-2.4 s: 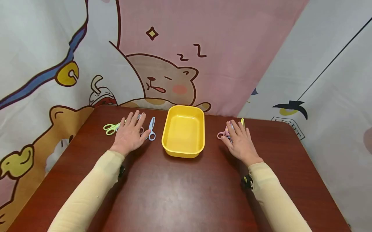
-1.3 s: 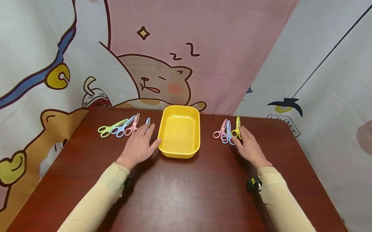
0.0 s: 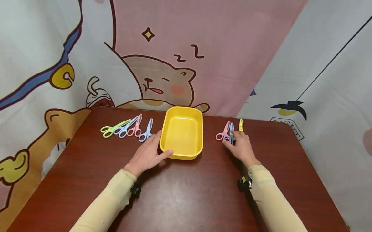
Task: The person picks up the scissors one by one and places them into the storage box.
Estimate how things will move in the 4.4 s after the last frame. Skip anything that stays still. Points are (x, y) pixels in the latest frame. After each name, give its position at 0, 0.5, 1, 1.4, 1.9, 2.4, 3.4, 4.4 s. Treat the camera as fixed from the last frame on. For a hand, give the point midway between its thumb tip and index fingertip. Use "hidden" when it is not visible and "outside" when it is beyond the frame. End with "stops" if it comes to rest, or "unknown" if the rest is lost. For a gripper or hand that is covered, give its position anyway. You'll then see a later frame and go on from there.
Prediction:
pink scissors: (225, 132) (225, 132) (225, 132) (224, 132) (226, 131) (226, 130) (225, 130) (217, 131)

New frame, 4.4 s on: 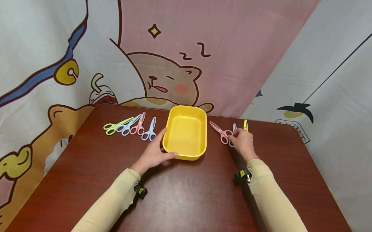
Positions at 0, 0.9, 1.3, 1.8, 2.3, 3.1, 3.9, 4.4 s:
pink scissors: (221, 131) (221, 131) (221, 131) (222, 131) (224, 129) (223, 125) (216, 126) (211, 127)
right hand: (236, 136) (234, 135) (235, 133) (235, 132) (238, 131) (238, 128) (232, 127) (227, 129)

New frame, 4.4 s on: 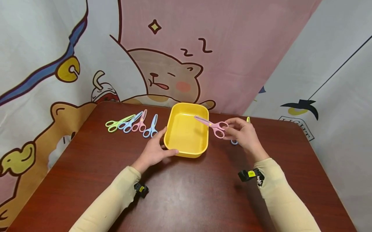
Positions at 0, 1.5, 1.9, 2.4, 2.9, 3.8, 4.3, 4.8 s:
pink scissors: (212, 125) (198, 130) (196, 131) (193, 133) (192, 135) (189, 140) (189, 144) (189, 144)
right hand: (229, 127) (214, 129) (211, 130) (209, 131) (207, 132) (202, 136) (202, 138) (201, 139)

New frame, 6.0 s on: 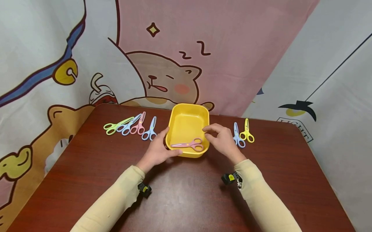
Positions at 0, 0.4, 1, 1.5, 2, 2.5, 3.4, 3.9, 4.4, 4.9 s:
right hand: (208, 133) (219, 130) (230, 132) (236, 133) (241, 137) (244, 139) (241, 141) stops

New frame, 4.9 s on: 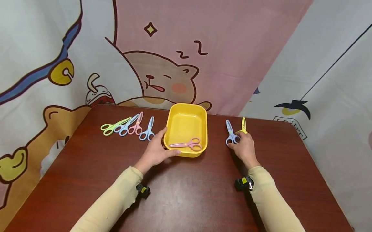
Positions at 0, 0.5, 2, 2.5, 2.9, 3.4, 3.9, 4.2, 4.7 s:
light blue scissors: (231, 133) (230, 133) (227, 133) (227, 133) (227, 132) (227, 130) (227, 128) (228, 126) (227, 124)
right hand: (237, 139) (236, 138) (239, 136) (237, 134) (238, 133) (237, 131) (238, 130) (239, 128) (238, 126)

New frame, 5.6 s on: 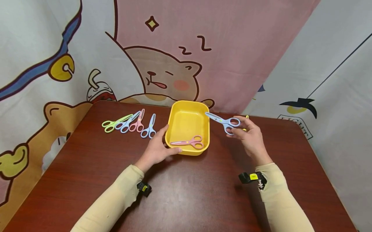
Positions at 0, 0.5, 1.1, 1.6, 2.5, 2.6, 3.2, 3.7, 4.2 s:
light blue scissors: (224, 122) (218, 122) (211, 125) (206, 127) (200, 129) (199, 129) (195, 131) (191, 135) (188, 138)
right hand: (235, 123) (231, 124) (223, 126) (218, 128) (212, 129) (211, 129) (208, 130) (203, 133) (197, 136)

